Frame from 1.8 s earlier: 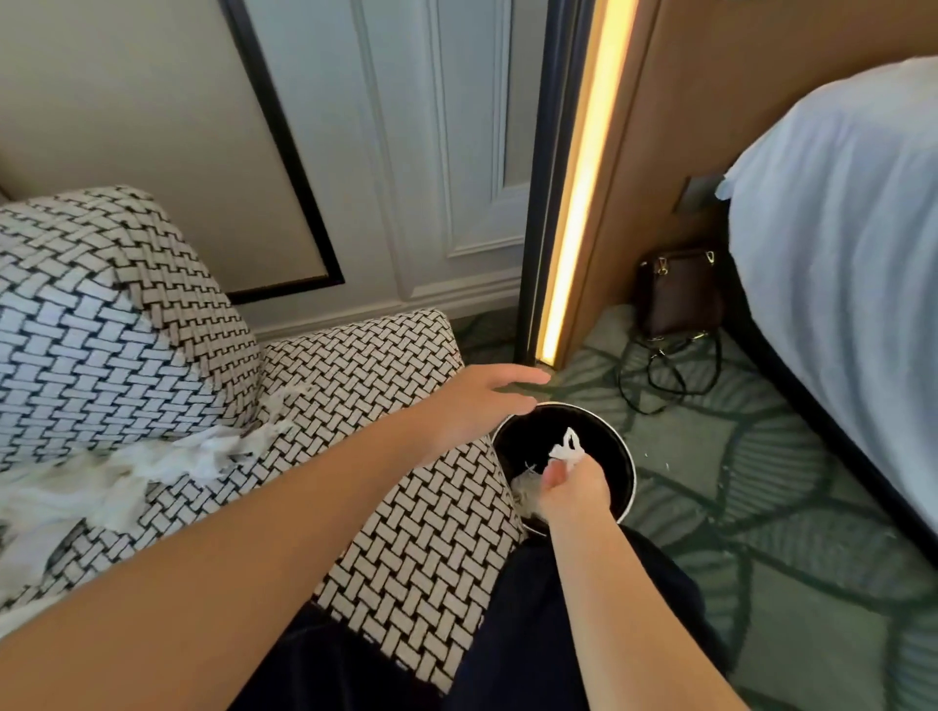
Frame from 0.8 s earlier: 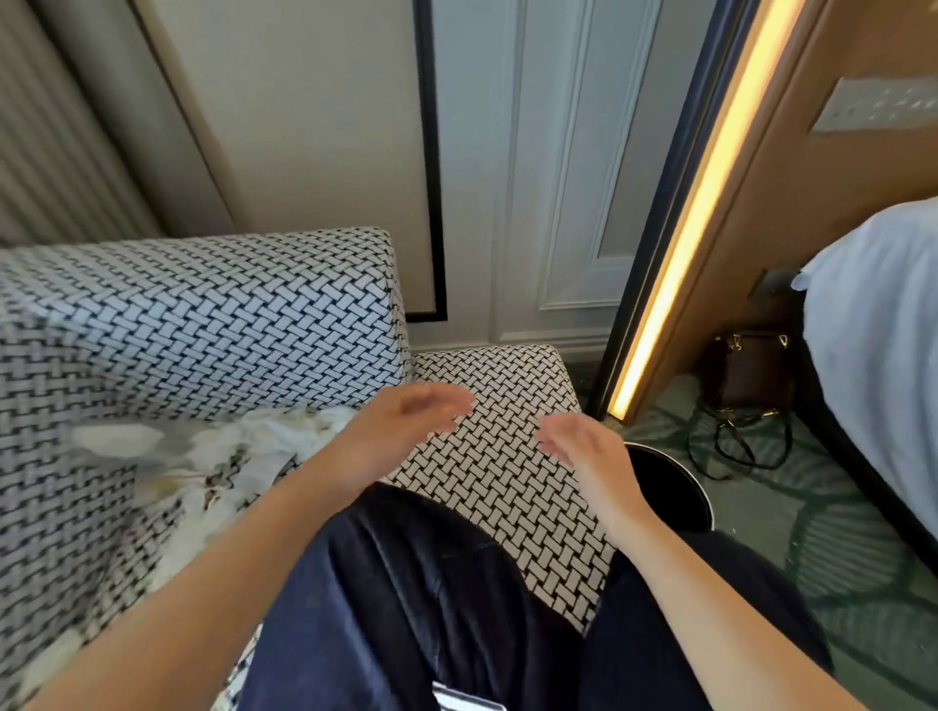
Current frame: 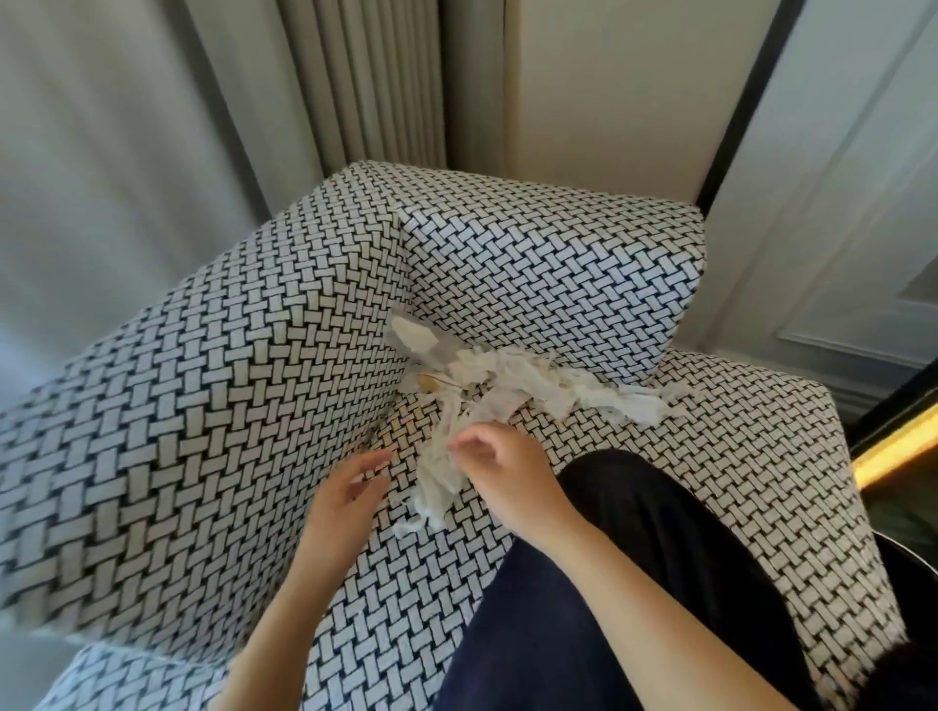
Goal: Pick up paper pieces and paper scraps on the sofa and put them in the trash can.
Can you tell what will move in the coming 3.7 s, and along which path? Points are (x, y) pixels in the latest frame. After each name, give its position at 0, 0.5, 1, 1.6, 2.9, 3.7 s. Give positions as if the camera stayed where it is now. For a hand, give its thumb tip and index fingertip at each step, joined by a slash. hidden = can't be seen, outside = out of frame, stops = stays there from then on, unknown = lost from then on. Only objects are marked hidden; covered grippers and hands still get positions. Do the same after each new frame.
large crumpled white tissue: (435, 481) (435, 481) (428, 497) (443, 461) (475, 419) (477, 420)
small cream tissue wad: (343, 482) (343, 482) (344, 478) (350, 484) (421, 538) (447, 522)
left hand: (388, 472)/(397, 448) (350, 530)/(366, 508) (362, 506)/(366, 476) (362, 512)/(347, 476) (419, 556)/(424, 506) (444, 520)/(445, 492)
right hand: (452, 448)/(439, 441) (423, 543)/(412, 504) (438, 487)/(424, 482) (462, 461)/(449, 449) (503, 425)/(493, 417) (506, 426)/(498, 412)

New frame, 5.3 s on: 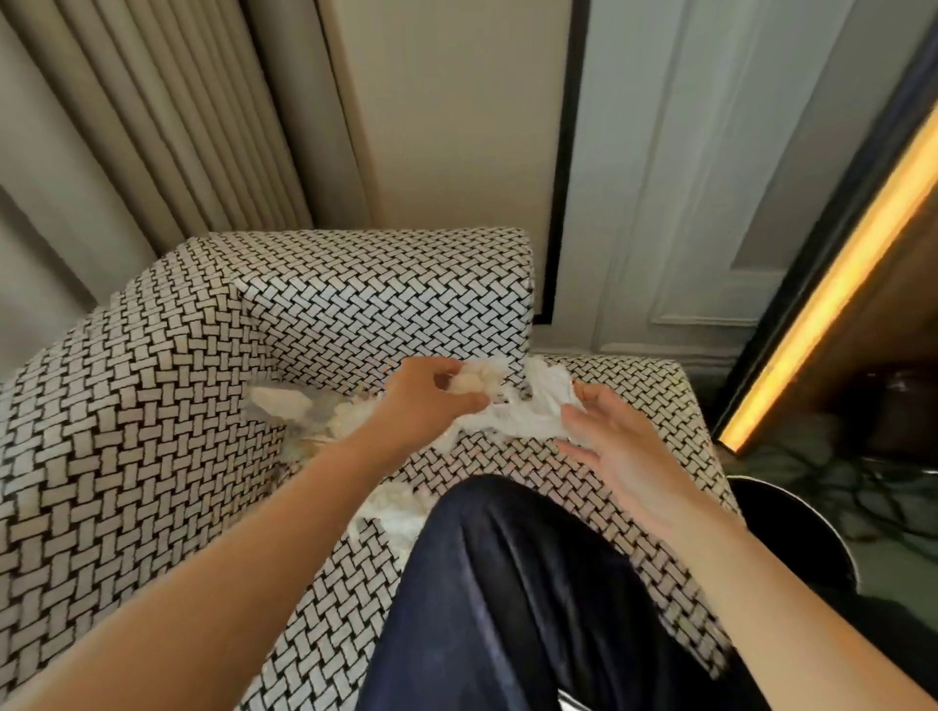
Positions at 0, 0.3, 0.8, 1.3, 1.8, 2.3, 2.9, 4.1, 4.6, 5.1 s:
large crumpled white tissue: (547, 399) (695, 430) (816, 485) (842, 531) hidden hidden hidden hidden hidden hidden
small cream tissue wad: (476, 380) (608, 392) (735, 432) (789, 492) hidden hidden hidden hidden hidden hidden
crumpled white tissue piece: hidden hidden hidden hidden hidden hidden (415, 516) (356, 505) (405, 452) (400, 451)
left hand: (491, 394)/(471, 362) (624, 413)/(601, 392) (750, 452)/(725, 439) (812, 479)/(769, 460) (784, 465)/(776, 463) (716, 432)/(725, 432) (385, 433)/(409, 422) (310, 547)/(326, 531) (405, 542)/(419, 498) (387, 529)/(390, 506)
right hand: (555, 416)/(550, 402) (704, 437)/(693, 428) (820, 497)/(824, 491) (836, 541)/(843, 530) (843, 519)/(803, 526) (807, 494)/(784, 480) (510, 404)/(492, 404) (350, 506)/(361, 510) (410, 457)/(416, 458) (405, 452)/(412, 455)

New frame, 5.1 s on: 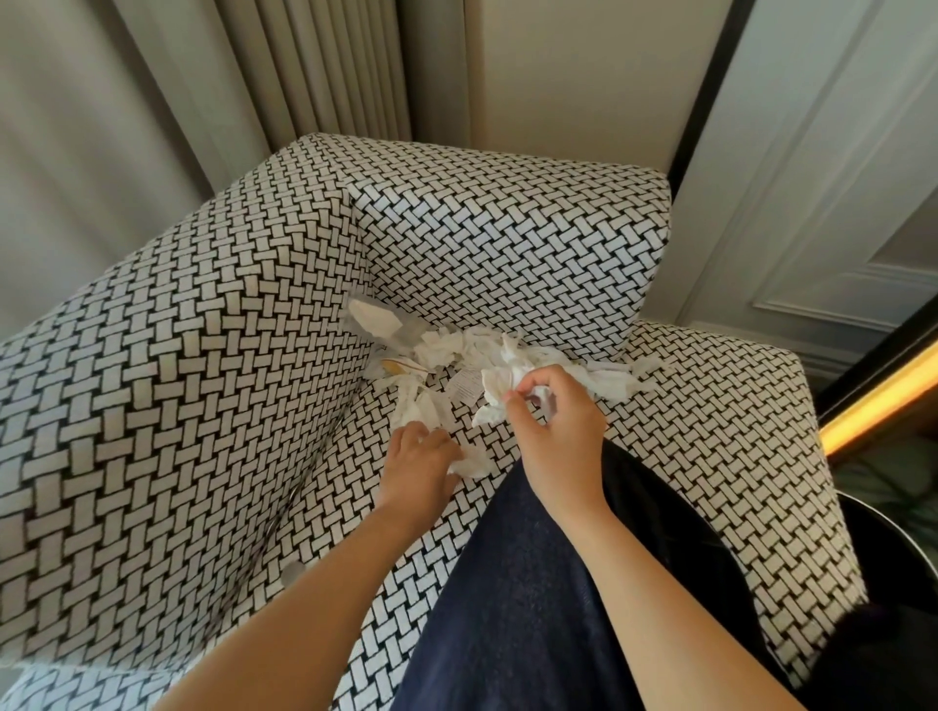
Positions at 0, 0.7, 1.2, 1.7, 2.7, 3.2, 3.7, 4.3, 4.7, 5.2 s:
crumpled white tissue piece: (506, 388) (505, 403) (730, 420) (926, 469) hidden hidden hidden hidden hidden hidden
crumpled off-white tissue piece: (424, 413) (437, 409) (635, 350) (904, 434) hidden hidden hidden hidden hidden hidden
left hand: (462, 462)/(466, 441) (426, 396)/(419, 383) (612, 347)/(593, 330) (831, 433)/(806, 423) (899, 485)/(899, 479) (825, 407)/(838, 406) (503, 362)/(523, 359) (381, 431)/(397, 423) (367, 446)/(385, 437) (374, 439)/(390, 426)
right hand: (508, 392)/(515, 396) (511, 417)/(510, 415) (730, 444)/(731, 440) outside/(928, 471) (888, 526)/(891, 508) (856, 488)/(831, 460) (597, 387)/(574, 367) (424, 470)/(413, 457) (431, 486)/(422, 454) (432, 422)/(436, 430)

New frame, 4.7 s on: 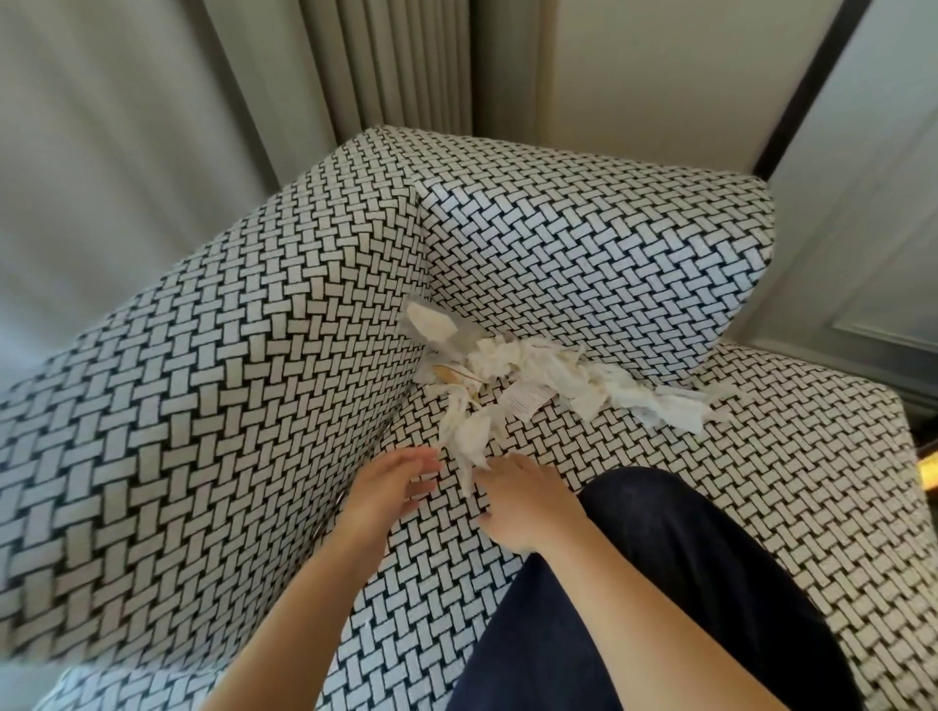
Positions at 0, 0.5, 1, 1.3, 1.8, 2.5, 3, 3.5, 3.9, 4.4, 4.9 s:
folded white tissue scrap: (472, 437) (494, 439) (543, 434) (540, 446) (552, 424) (659, 435) (841, 521) outside outside (936, 595) hidden
ragged white tissue strip: (453, 415) (453, 415) (507, 463) (538, 490) (472, 485) (652, 426) outside outside outside hidden hidden
left hand: (419, 460)/(439, 451) (427, 453)/(444, 441) (542, 492)/(529, 433) (539, 481)/(536, 488) (461, 471)/(468, 478) (543, 390)/(553, 392) (794, 405)/(811, 402) outside outside outside outside
right hand: (482, 506)/(472, 469) (495, 446)/(497, 453) (549, 427)/(551, 440) (537, 439)/(544, 450) (564, 417)/(568, 444) (696, 425)/(672, 449) outside outside outside outside outside

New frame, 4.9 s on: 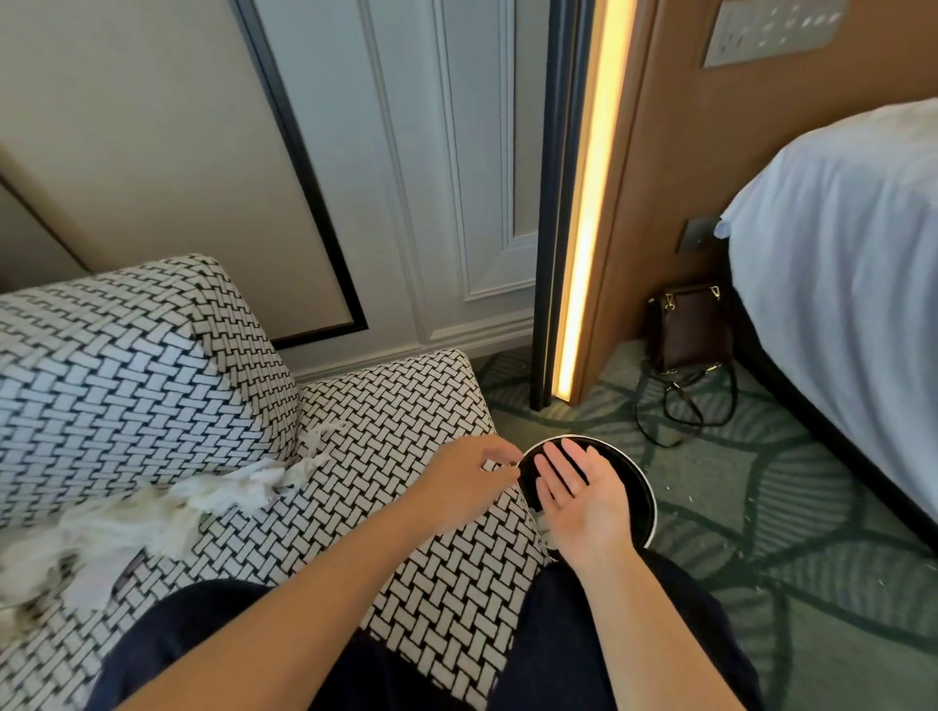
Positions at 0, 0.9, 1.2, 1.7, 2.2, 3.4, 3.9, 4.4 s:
small shredded white paper scraps: outside outside outside outside outside (246, 505) (292, 514) (290, 529)
left hand: (517, 462)/(527, 446) outside outside outside outside (206, 478)/(270, 456) (240, 492)/(283, 470) (247, 503)/(267, 494)
right hand: (576, 448)/(556, 438) (60, 604)/(3, 634) outside outside outside (226, 518)/(211, 502) (333, 449)/(321, 428) (305, 484)/(294, 464)

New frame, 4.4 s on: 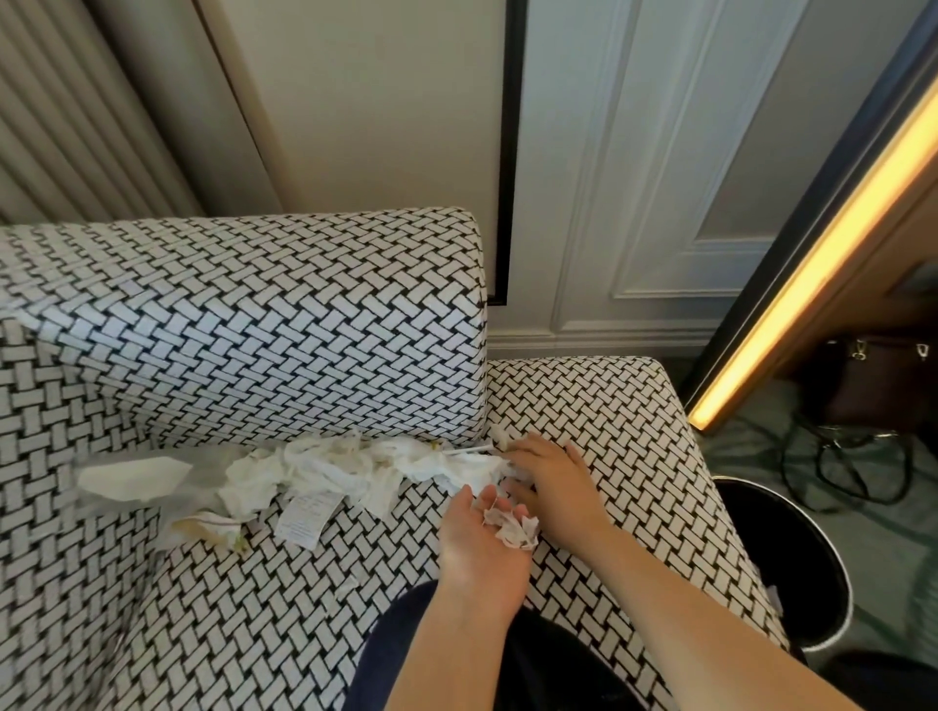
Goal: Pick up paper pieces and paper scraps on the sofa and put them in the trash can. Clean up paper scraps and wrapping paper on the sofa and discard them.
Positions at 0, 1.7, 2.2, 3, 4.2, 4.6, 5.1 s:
small shredded white paper scraps: (513, 526) (527, 529) (537, 519) (807, 522) hidden hidden hidden
thin white paper scrap: (500, 435) (511, 434) (718, 484) (863, 516) hidden hidden hidden
left hand: (473, 486)/(502, 485) (507, 522)/(510, 494) (552, 507)/(563, 488) (837, 469)/(806, 460) (535, 454)/(554, 423) (315, 497)/(344, 474) (315, 532)/(347, 511)
right hand: (508, 474)/(494, 449) (532, 425)/(516, 423) (751, 480)/(708, 478) (884, 540)/(842, 517) (710, 492)/(675, 483) (465, 486)/(457, 478) (483, 486)/(477, 476)

